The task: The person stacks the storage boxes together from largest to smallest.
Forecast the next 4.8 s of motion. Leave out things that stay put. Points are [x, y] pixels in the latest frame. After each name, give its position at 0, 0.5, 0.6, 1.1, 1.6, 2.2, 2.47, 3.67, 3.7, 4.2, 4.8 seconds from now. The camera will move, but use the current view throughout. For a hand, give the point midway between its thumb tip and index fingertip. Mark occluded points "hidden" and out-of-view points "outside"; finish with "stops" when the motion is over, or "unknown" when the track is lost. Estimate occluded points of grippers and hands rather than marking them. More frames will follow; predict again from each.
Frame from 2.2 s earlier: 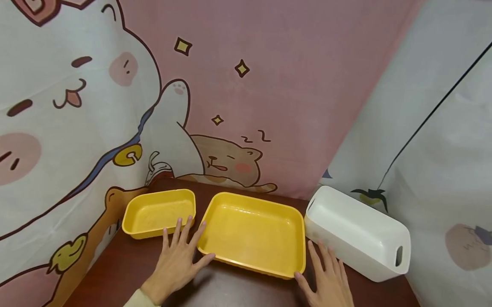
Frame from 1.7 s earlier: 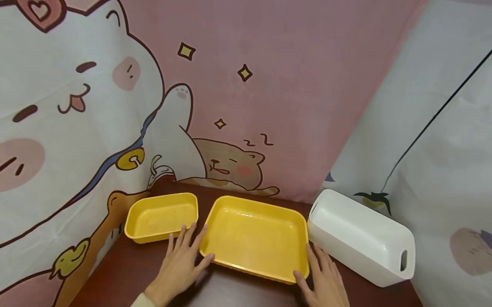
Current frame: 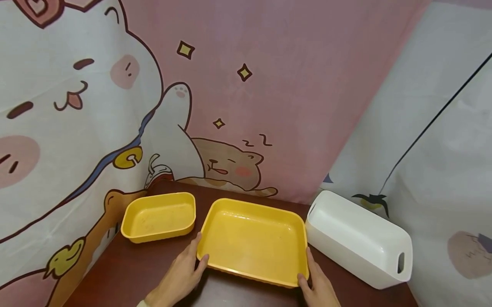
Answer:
large yellow tray: [254, 242] [254, 244] [254, 245] [254, 248] [255, 250] stops
left hand: [209, 245] [210, 249] [210, 250] [210, 259] [209, 260] [209, 263] [209, 263] [212, 246] [213, 245] [239, 232] [265, 226]
right hand: [307, 261] [309, 263] [309, 263] [311, 266] [311, 269] [312, 271] [312, 271] [316, 265] [317, 265] [339, 260] [358, 260]

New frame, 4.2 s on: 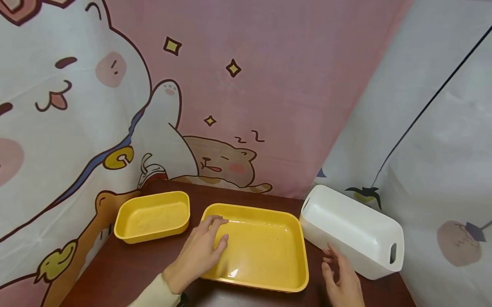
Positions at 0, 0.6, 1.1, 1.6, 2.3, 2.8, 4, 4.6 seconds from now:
left hand: [233, 230] [258, 223] [283, 217] [300, 217] [307, 212] [307, 209] [311, 210] [312, 209]
right hand: [332, 254] [351, 253] [372, 254] [395, 257] [407, 260] stops

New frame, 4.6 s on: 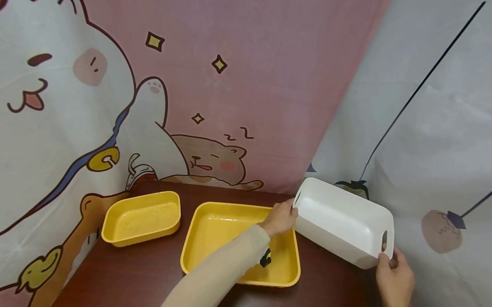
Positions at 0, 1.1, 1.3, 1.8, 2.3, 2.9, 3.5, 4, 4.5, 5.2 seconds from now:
left hand: [303, 204] [301, 196] [297, 194] [289, 194] [279, 196] [267, 199] [255, 204] [245, 208] [236, 211] [224, 215]
right hand: [396, 250] [404, 239] [401, 236] [391, 235] [380, 236] [368, 235] [357, 233] [348, 233] [337, 232] [325, 233]

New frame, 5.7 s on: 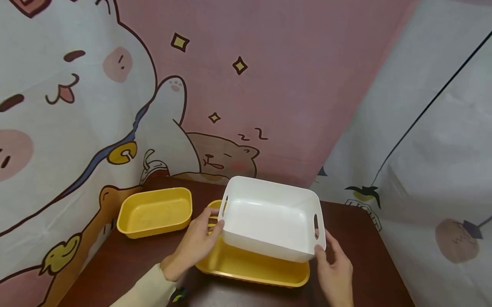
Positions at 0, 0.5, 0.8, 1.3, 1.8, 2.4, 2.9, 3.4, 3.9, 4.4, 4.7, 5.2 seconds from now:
left hand: [228, 217] [222, 223] [220, 227] [217, 230] [215, 232] [215, 234] stops
right hand: [328, 238] [322, 241] [319, 243] [314, 245] [311, 246] [310, 246] stops

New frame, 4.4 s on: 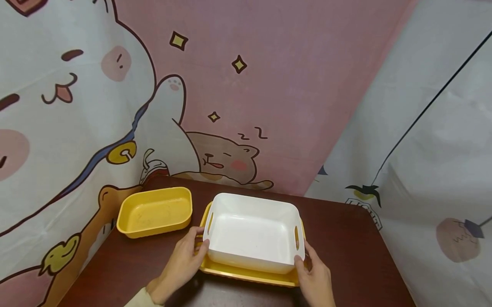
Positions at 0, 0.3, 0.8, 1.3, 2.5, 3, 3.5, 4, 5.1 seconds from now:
left hand: [213, 237] [213, 237] [213, 237] [213, 236] [192, 227] [173, 224] [154, 222] [140, 222] [130, 218]
right hand: [306, 249] [306, 248] [307, 247] [307, 244] [277, 237] [249, 233] [224, 228] [201, 226] [174, 228]

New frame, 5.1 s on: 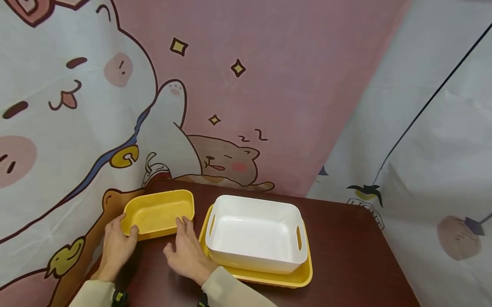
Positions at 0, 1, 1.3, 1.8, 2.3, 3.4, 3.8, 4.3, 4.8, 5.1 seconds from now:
small yellow box: [158, 214] [159, 214] [158, 215] [158, 214] [156, 209] [171, 199] [185, 200] [200, 202] [219, 206] [231, 209]
left hand: [133, 221] [128, 223] [128, 223] [127, 223] [123, 219] [138, 208] [153, 209] [168, 211] [188, 211] [199, 213]
right hand: [176, 230] [184, 224] [184, 224] [183, 225] [184, 224] [208, 215] [226, 216] [244, 217] [265, 215] [277, 216]

